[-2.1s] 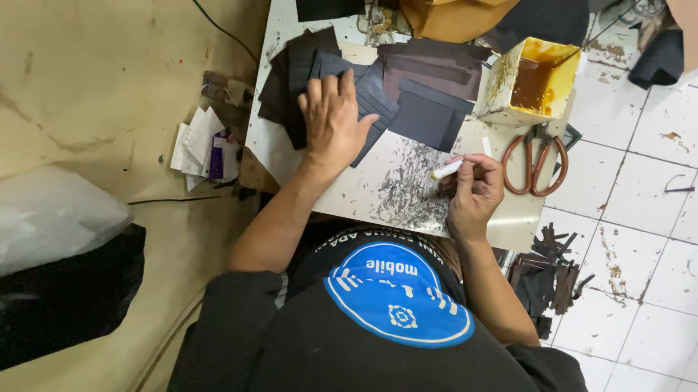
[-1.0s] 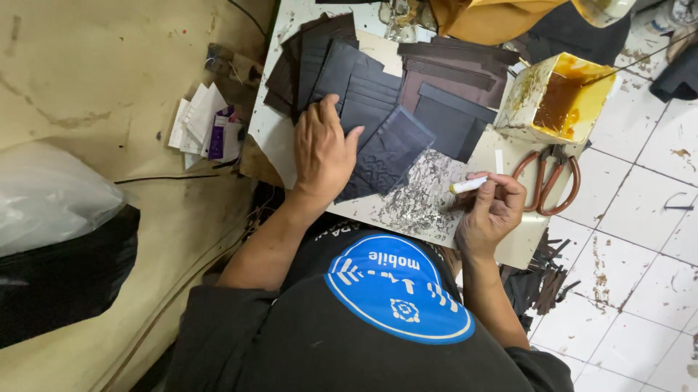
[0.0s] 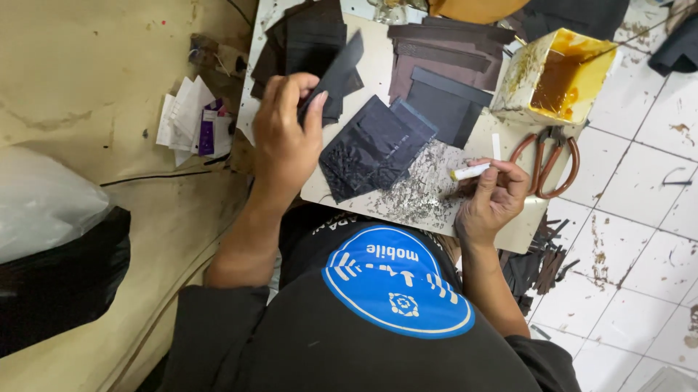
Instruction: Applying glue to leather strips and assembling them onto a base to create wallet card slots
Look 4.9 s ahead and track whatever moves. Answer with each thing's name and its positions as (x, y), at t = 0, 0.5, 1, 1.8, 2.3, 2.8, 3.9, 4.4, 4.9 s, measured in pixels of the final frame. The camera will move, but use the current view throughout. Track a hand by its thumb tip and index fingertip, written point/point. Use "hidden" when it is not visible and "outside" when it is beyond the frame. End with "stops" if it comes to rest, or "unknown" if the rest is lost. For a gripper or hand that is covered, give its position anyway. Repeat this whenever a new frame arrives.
white glue applicator stick: (470, 172) (477, 173) (472, 174) (410, 192) (491, 164) (575, 70) (551, 162) (479, 154) (470, 149)
black leather card-slot panel: (333, 74) (382, 169) (388, 147) (398, 158) (407, 151) (392, 110) (430, 175) (429, 167) (430, 166)
black leather card-slot panel: (364, 144) (364, 144) hidden hidden hidden (401, 82) (364, 105) stops
black leather card-slot panel: (406, 136) (406, 136) (419, 128) hidden hidden hidden hidden hidden hidden
left hand: (320, 93)/(314, 87) (346, 160)/(365, 159) (383, 171)/(357, 116) (388, 152)/(393, 137) (381, 142)/(396, 112) (371, 100)/(373, 74) (430, 166)/(432, 147) stops
right hand: (493, 169)/(495, 166) (501, 171)/(503, 167) (499, 172)/(502, 169) (416, 184)/(431, 138) (494, 164)/(512, 121) (583, 65)/(582, 57) (563, 150)/(552, 139) (488, 151)/(487, 142) (478, 144)/(477, 135)

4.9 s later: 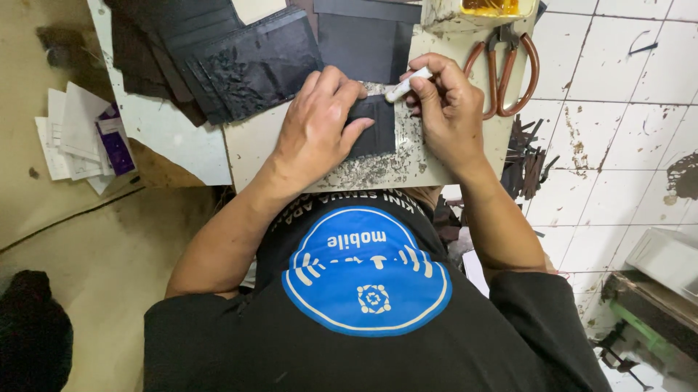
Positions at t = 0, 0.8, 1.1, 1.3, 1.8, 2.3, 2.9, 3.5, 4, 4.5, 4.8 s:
white glue applicator stick: (408, 85) (401, 145) (450, 127) outside outside (458, 92) (395, 82) (390, 156) (534, 62) outside outside
black leather card-slot panel: (358, 126) (358, 127) (361, 135) (367, 136) (354, 122) (358, 121) (358, 122) (359, 122) (354, 110) (343, 110) (353, 114)
left hand: (370, 124)/(361, 94) (368, 124)/(360, 97) (360, 125)/(359, 105) (353, 118)/(348, 112) (342, 103)/(331, 96) (348, 101)/(322, 106) (349, 99)/(322, 106) (349, 101)/(321, 108) (331, 123)/(317, 121) (341, 135)/(333, 121) (348, 137)/(338, 138)
right hand: (415, 76)/(412, 65) (403, 148)/(401, 137) (452, 128)/(451, 119) outside outside (472, 77)/(465, 71) (401, 72)/(398, 67) (389, 176)/(391, 155) (556, 54)/(554, 52) outside outside

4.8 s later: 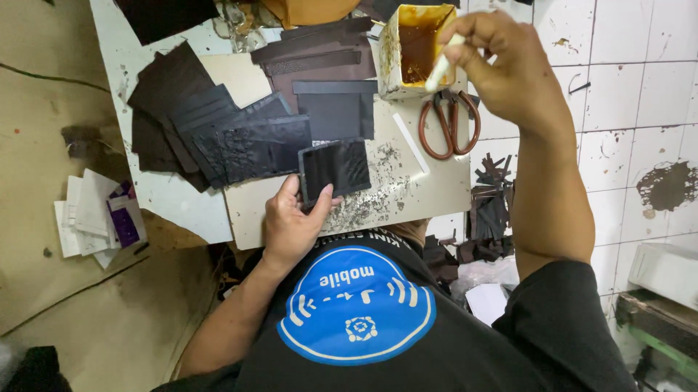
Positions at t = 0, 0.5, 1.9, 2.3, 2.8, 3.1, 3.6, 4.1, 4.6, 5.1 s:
white glue applicator stick: (443, 63) (384, 139) (369, 186) (373, 187) (375, 193) (461, 216) (461, 149) (420, 45) (414, 147) (368, 132)
black leather card-slot panel: (334, 171) (337, 170) (333, 170) (339, 166) (333, 158) (339, 155) (339, 159) (340, 175) stops
left hand: (331, 189)/(323, 191) (331, 191)/(312, 202) (331, 184)/(325, 181) (340, 184)/(329, 179) (340, 173)/(339, 173) (346, 177)/(349, 167) (333, 181)/(322, 159) (330, 172)/(311, 181) (333, 167)/(310, 181) (333, 166)/(310, 178)
right hand: (447, 48)/(444, 49) (389, 133)/(385, 126) (372, 192)/(371, 188) (376, 192)/(379, 189) (373, 206)/(375, 197) (481, 224)/(482, 213) (483, 148)/(480, 140) (424, 40)/(422, 43) (416, 138)/(414, 132) (371, 126)/(368, 120)

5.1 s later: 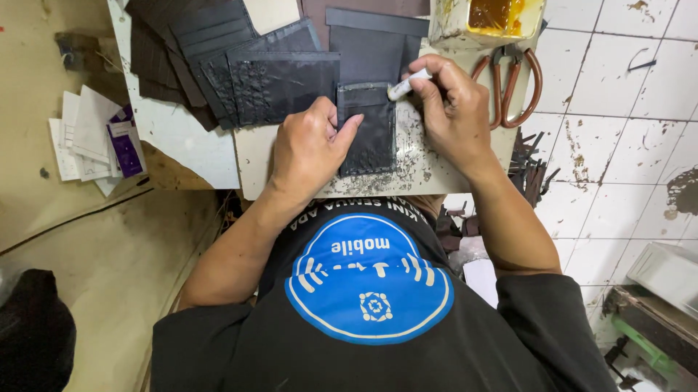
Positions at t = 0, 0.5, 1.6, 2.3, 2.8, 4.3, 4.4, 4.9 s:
white glue applicator stick: (409, 84) (402, 129) (417, 143) outside outside (404, 148) (402, 158) (552, 58)
black leather card-slot panel: (366, 128) (369, 130) (137, 52) (176, 29) stops
black leather card-slot panel: (284, 87) (284, 87) (284, 87) (306, 90) (353, 153) (362, 144) (362, 145) (363, 139)
left hand: (359, 120)/(331, 130) (358, 126)/(335, 131) outside/(116, 38) (319, 101)/(307, 43) (353, 129)/(354, 120) (368, 131)/(360, 117) (368, 132)/(360, 117) (351, 117)/(343, 110)
right hand: (415, 76)/(411, 69) (405, 129)/(404, 121) (429, 136)/(428, 111) outside outside (410, 145)/(404, 139) (405, 159)/(402, 151) (590, 49)/(588, 44)

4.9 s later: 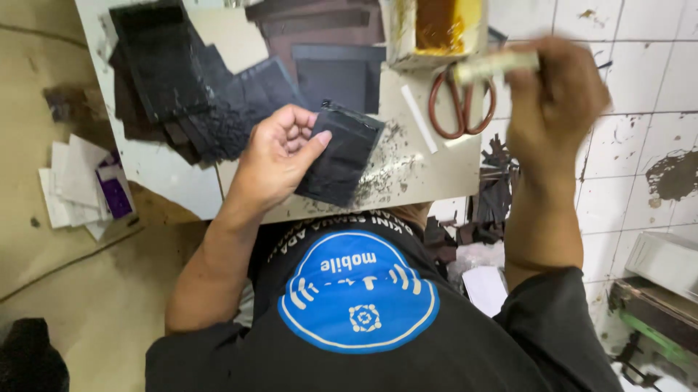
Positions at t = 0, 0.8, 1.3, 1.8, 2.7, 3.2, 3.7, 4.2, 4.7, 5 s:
white glue applicator stick: (495, 66) (468, 4) (480, 179) (369, 96) (371, 178) (476, 111) (428, 9) (443, 117) (378, 106) (377, 109)
black leather card-slot panel: (340, 155) (337, 146) (339, 147) (339, 146) (338, 148) (323, 127) (322, 137) (335, 144) stops
left hand: (327, 136)/(319, 130) (323, 133)/(306, 139) (329, 135)/(305, 145) (327, 134)/(305, 146) (326, 135)/(305, 147) (309, 152)/(305, 140) (321, 165)/(314, 141) (335, 173)/(310, 185) (331, 169)/(318, 175) (332, 168)/(318, 175)
right hand: (525, 56)/(522, 52) outside (511, 169)/(501, 162) (375, 88)/(372, 82) (375, 188)/(371, 175) (512, 99)/(509, 104) outside (442, 116)/(433, 112) (385, 99)/(381, 93) (380, 102)/(377, 95)

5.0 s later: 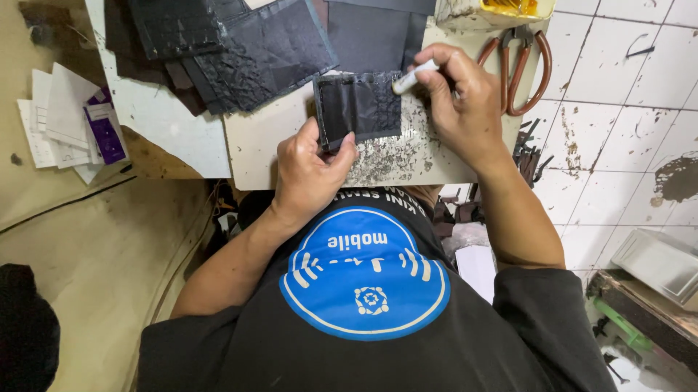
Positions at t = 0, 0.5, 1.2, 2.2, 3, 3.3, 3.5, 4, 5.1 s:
white glue applicator stick: (414, 76) (411, 131) (420, 154) (534, 103) outside outside (532, 14) (455, 101) (406, 132)
black leather card-slot panel: (358, 108) (358, 107) (347, 98) outside outside outside outside outside hidden
black leather card-slot panel: (277, 54) (277, 54) (277, 54) (277, 54) (306, 77) (309, 78) (312, 83) (356, 144) (362, 137)
left hand: (351, 139)/(335, 146) (343, 136)/(338, 141) (347, 119)/(342, 116) outside (321, 118)/(291, 72) (329, 122)/(282, 51) (331, 122)/(278, 53) (362, 129)/(354, 109) (371, 132)/(351, 108)
right hand: (420, 68)/(417, 60) (410, 131)/(408, 123) (423, 154)/(421, 143) (556, 96)/(563, 84) outside outside outside (469, 90)/(466, 87) (416, 132)/(411, 122)

